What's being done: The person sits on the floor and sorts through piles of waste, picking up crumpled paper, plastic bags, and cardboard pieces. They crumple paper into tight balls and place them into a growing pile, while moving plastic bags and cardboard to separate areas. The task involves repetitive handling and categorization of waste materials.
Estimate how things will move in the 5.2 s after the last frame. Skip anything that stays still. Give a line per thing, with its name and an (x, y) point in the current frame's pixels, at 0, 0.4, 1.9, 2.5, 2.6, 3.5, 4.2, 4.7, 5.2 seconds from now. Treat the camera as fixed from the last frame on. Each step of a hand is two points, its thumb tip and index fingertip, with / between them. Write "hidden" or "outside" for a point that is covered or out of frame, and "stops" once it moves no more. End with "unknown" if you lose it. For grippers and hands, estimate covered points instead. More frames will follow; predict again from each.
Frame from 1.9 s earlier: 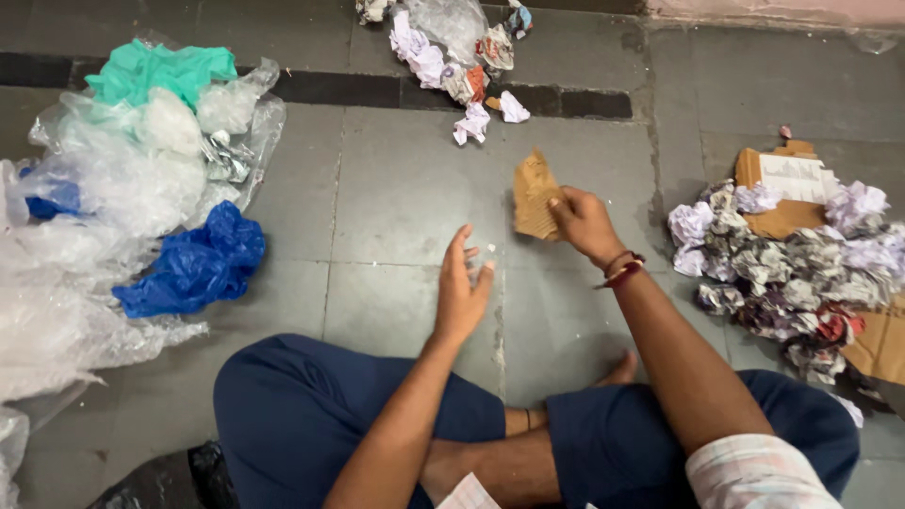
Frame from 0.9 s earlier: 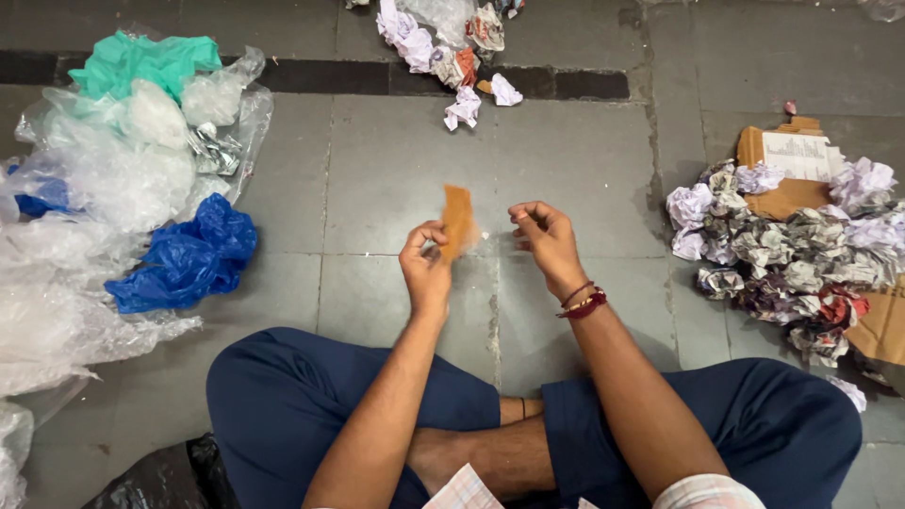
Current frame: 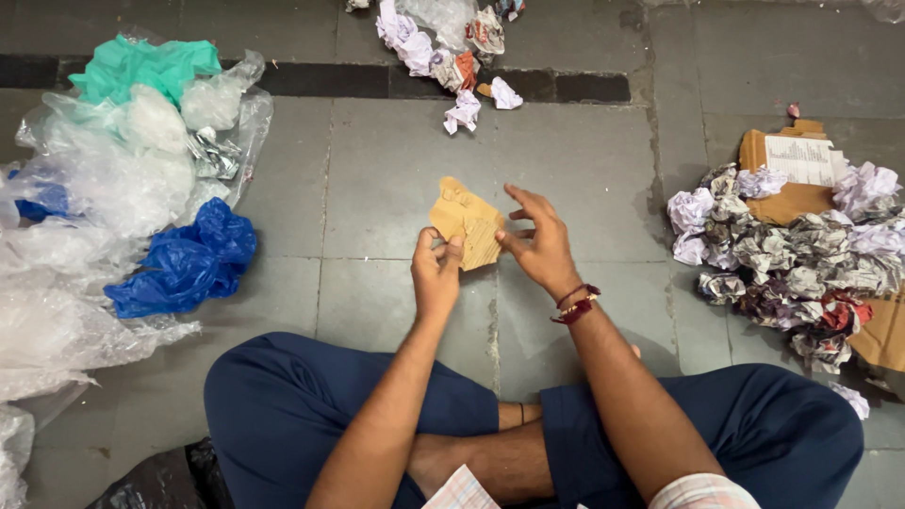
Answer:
torn brown cardboard piece: (467, 223) (478, 219) (785, 212) stops
crumpled white paper ball: (462, 112) (462, 112) (462, 112) (462, 112) (450, 109) (548, 238) (488, 261) (442, 257) (478, 254)
left hand: (459, 237)/(453, 233) (457, 235)/(456, 227) (458, 242)/(452, 226) (456, 244)/(444, 226) (455, 244)/(443, 226) (479, 263)/(491, 243) (499, 274)/(497, 245) (430, 252)/(434, 244) (470, 247)/(471, 220)
right hand: (500, 235)/(506, 189) (499, 229)/(499, 216) (715, 189)/(740, 183) (451, 138)/(453, 112) (445, 128)/(442, 100) (567, 201)/(548, 217) (529, 234)/(480, 218) (450, 275)/(453, 226) (480, 264)/(470, 241)

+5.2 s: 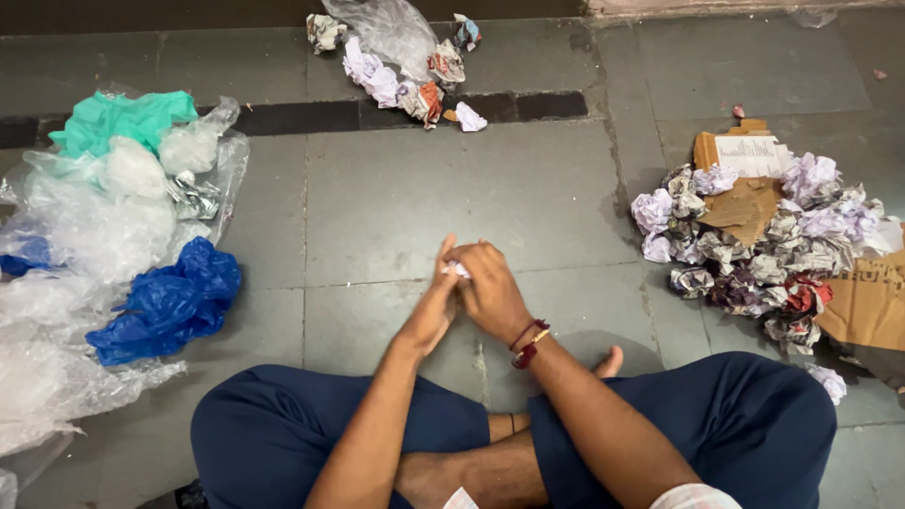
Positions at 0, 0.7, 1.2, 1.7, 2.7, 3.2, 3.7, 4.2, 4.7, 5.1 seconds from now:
crumpled white paper ball: (458, 269) (462, 271) (409, 281) (432, 286) (831, 179) (861, 182) hidden hidden hidden hidden
left hand: (450, 264)/(451, 238) (462, 287)/(464, 242) (389, 255)/(407, 279) (413, 259)/(427, 246) (400, 247)/(420, 239) (409, 244)/(426, 237) (406, 246)/(423, 238) (407, 246)/(424, 237) (403, 242)/(417, 234) (359, 224)/(370, 221)
right hand: (461, 279)/(449, 257) (460, 267)/(455, 234) (466, 255)/(446, 241) (429, 300)/(422, 256) (806, 179)/(856, 147) (846, 185)/(882, 174) (799, 195)/(797, 172) (799, 197)/(796, 167) (707, 173)/(710, 140) (543, 216)/(534, 188)

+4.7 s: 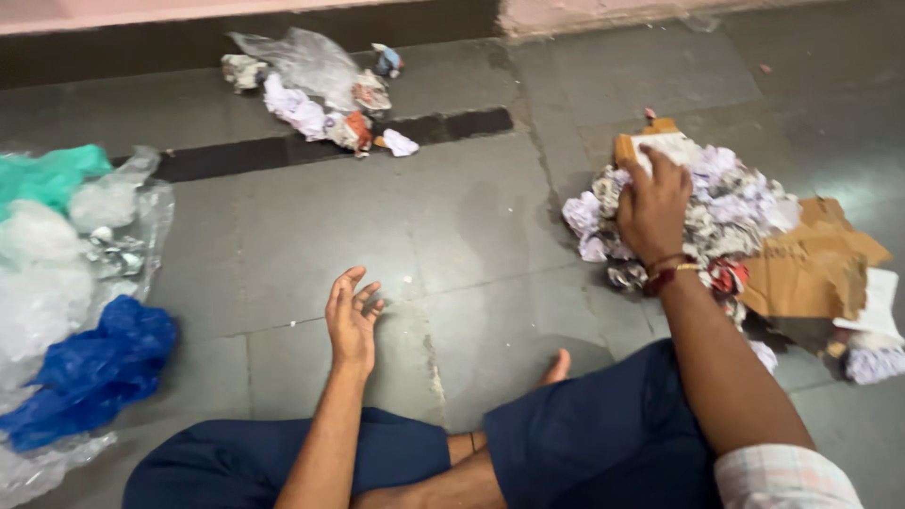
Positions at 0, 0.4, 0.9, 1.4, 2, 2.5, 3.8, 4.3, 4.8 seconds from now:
crumpled white paper ball: (284, 99) (284, 99) (284, 99) (284, 99) (284, 99) (284, 99) (284, 99) (294, 122) (469, 174)
clear plastic bag: (311, 64) (311, 64) (311, 64) (390, 78) (477, 186) (401, 294) stops
grey newspaper ball: (243, 71) (243, 71) (243, 71) (333, 112) (424, 154) (349, 270) (342, 267) stops
orange and grey newspaper ball: (349, 131) (349, 131) (349, 131) (349, 131) (349, 131) (349, 131) (442, 213) (447, 232) (451, 252)
lilac-white paper wad: (310, 119) (310, 119) (310, 119) (310, 119) (310, 119) (310, 119) (383, 186) (398, 199) (398, 199)
tiny brown cardboard scrap: (379, 141) (379, 141) (379, 141) (379, 141) (379, 141) (379, 141) (388, 214) (372, 222) (372, 222)
left hand: (343, 282)/(359, 271) (295, 268)/(308, 262) (345, 272)/(342, 262) (359, 272)/(355, 262) (354, 274)/(344, 260) (347, 280)/(338, 267) (328, 275)/(321, 262) (325, 268)/(321, 256) (323, 276)/(315, 263)
right hand: (629, 188)/(627, 157) (483, 241)/(472, 215) (251, 118)/(237, 81) (330, 105)/(348, 81) (427, 169)/(440, 147) (448, 183)/(452, 154) (391, 194)/(397, 180) (315, 150)/(294, 125) (478, 179)/(473, 159)

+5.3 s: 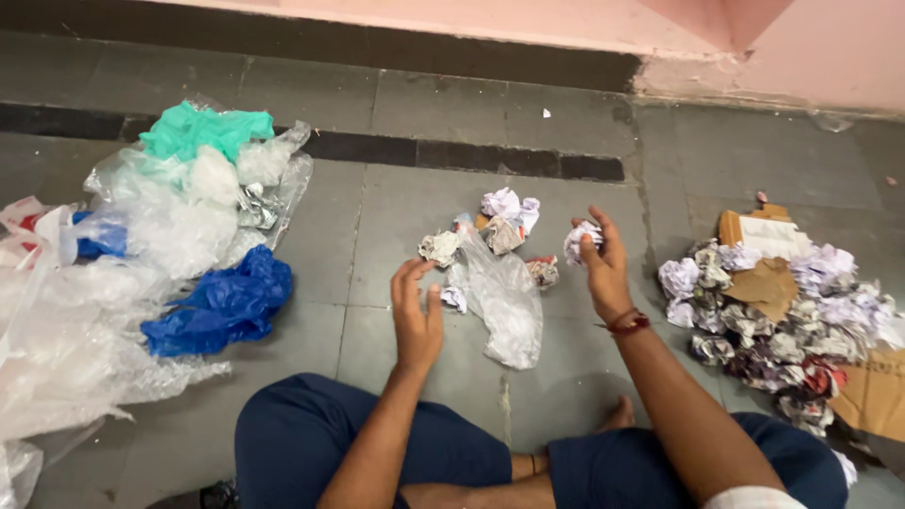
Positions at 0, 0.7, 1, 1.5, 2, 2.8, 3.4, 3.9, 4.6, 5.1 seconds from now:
crumpled white paper ball: (581, 242) (505, 365) (454, 348) (504, 341) (559, 332) (496, 341) (450, 347) (500, 347) (654, 248) (668, 256)
left hand: (434, 285)/(431, 265) (510, 366)/(511, 344) (453, 320)/(463, 340) (454, 346)/(504, 339) (511, 366)/(537, 368) (516, 373)/(526, 352) (419, 310)/(447, 332) (487, 337)/(518, 355) (457, 332)/(484, 341) (446, 321)/(471, 327)
right hand: (585, 237)/(591, 211) (532, 354)/(512, 322) (501, 395)/(505, 343) (478, 396)/(479, 356) (542, 314)/(534, 327) (558, 333)/(486, 337) (488, 384)/(493, 327) (502, 356)/(504, 345) (652, 254)/(655, 232) (647, 257)/(651, 254)

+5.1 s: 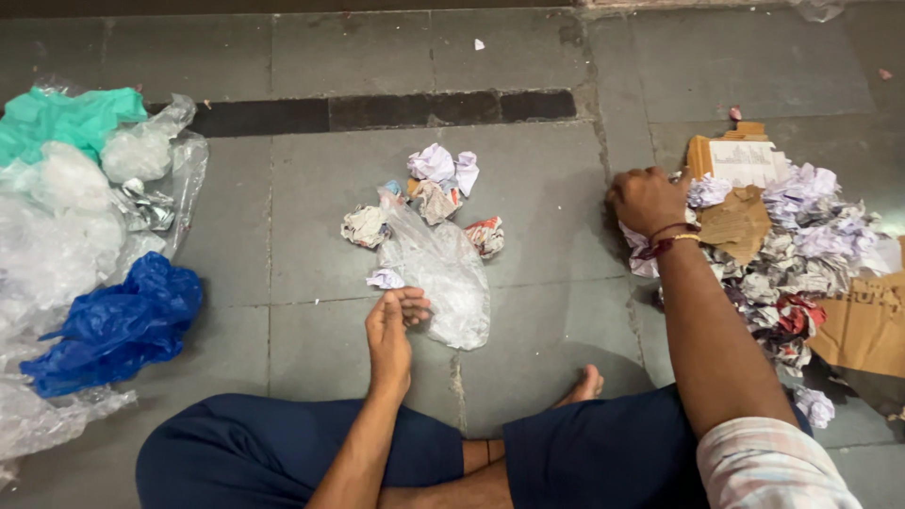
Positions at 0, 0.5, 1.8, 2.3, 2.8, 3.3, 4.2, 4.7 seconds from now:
clear plastic bag: (438, 276) (438, 276) (436, 301) (445, 368) (460, 337) (414, 344) (460, 285) (422, 316)
left hand: (388, 294)/(420, 296) (374, 292)/(403, 292) (429, 324)/(428, 291) (439, 334)/(434, 333) (456, 342)/(451, 301) (405, 329)/(414, 327) (457, 332)/(449, 282) (435, 316)/(428, 285)
right hand: (615, 191)/(619, 187) (508, 259)/(504, 253) (454, 324)/(457, 286) (431, 350)/(427, 310) (463, 310)/(464, 299) (440, 324)/(436, 277) (480, 291)/(478, 280) (447, 329)/(432, 309)

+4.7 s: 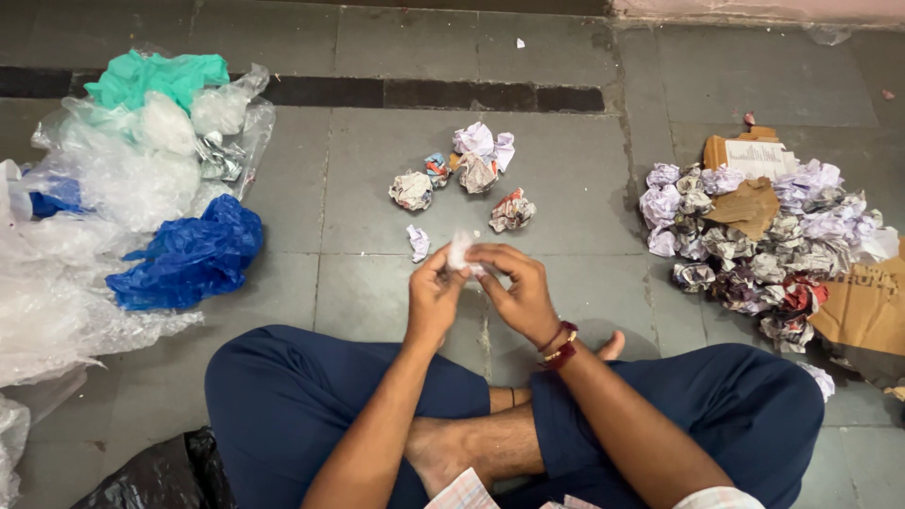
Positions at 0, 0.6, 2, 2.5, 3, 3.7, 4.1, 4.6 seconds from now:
clear plastic bag: (464, 254) (461, 264) (202, 203) hidden hidden hidden hidden hidden
small white paper scrap: (419, 242) (419, 242) (419, 242) (419, 242) (419, 242) (443, 246) (463, 258) (483, 245)
left hand: (469, 269)/(464, 242) (464, 276)/(456, 239) (175, 205)/(163, 210) (90, 280)/(55, 299) (359, 221)/(342, 196) (438, 255)/(446, 236) (456, 268)/(448, 221) (483, 267)/(476, 237)
right hand: (482, 275)/(471, 253) (480, 282)/(464, 251) (490, 248)/(482, 242) (489, 252)/(481, 248) (488, 250)/(482, 245) (482, 256)/(476, 248) (461, 265)/(464, 236) (491, 236)/(484, 231)

